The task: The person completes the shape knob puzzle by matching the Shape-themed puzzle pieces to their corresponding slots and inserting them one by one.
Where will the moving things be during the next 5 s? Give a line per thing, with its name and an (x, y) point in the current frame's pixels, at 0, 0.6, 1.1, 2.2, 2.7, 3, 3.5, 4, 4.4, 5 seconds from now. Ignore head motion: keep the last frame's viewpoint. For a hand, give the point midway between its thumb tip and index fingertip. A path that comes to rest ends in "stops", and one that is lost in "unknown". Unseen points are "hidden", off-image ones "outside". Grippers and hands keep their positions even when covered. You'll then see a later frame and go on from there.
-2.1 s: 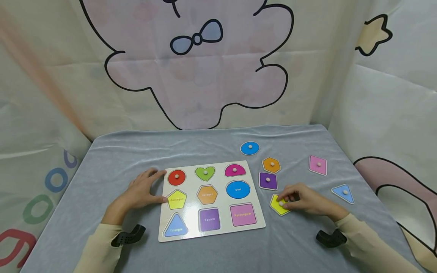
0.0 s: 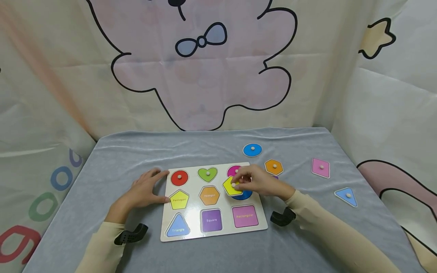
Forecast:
yellow pentagon puzzle piece: (233, 187) (217, 182) (197, 186) (180, 198) stops
right hand: (236, 188) (219, 184) (199, 187) (183, 199) (180, 199) (180, 201) (180, 201) (178, 198) (188, 192) (209, 184)

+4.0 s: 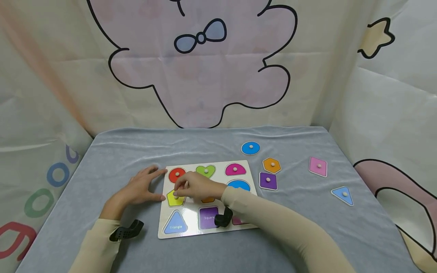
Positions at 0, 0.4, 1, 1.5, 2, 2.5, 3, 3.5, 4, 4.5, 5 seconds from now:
right hand: (176, 196) (186, 190) (207, 182) (224, 175) (243, 165) (259, 160) (271, 156) (275, 156) (275, 164) (276, 165) (274, 162)

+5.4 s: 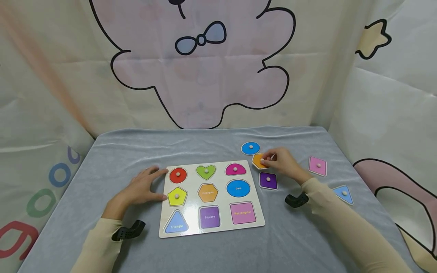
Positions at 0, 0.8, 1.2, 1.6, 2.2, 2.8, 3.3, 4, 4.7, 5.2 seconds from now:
orange hexagon puzzle piece: (261, 161) (243, 167) (235, 168) (229, 170) (218, 178) (209, 188) (207, 192) stops
right hand: (265, 162) (248, 168) (239, 169) (232, 172) (220, 179) (212, 189) (211, 194) (210, 195) (211, 192) (219, 181)

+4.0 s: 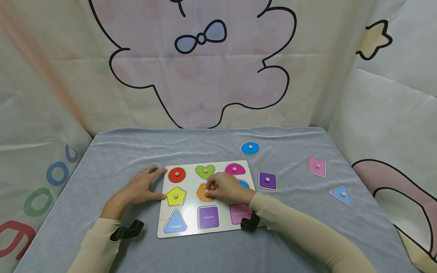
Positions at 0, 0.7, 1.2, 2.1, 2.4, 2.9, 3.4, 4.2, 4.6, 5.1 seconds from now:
right hand: (209, 195) (210, 192) (219, 181) (240, 152) (251, 145) (254, 144) (253, 147) (254, 146) stops

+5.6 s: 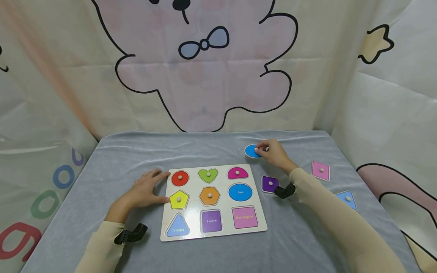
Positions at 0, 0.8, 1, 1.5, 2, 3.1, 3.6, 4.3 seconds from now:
blue oval puzzle piece: (255, 151) (251, 155) (250, 157) (250, 163) (246, 170) (241, 190) stops
right hand: (259, 150) (256, 155) (255, 157) (254, 163) (251, 171) (245, 192) stops

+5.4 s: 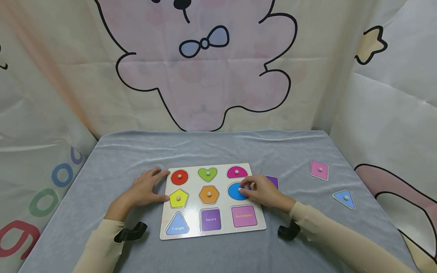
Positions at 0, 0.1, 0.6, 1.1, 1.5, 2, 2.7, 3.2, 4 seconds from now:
right hand: (243, 192) (244, 192) (255, 187) (272, 182) (290, 180) (314, 183) (341, 185) (350, 197) (353, 199)

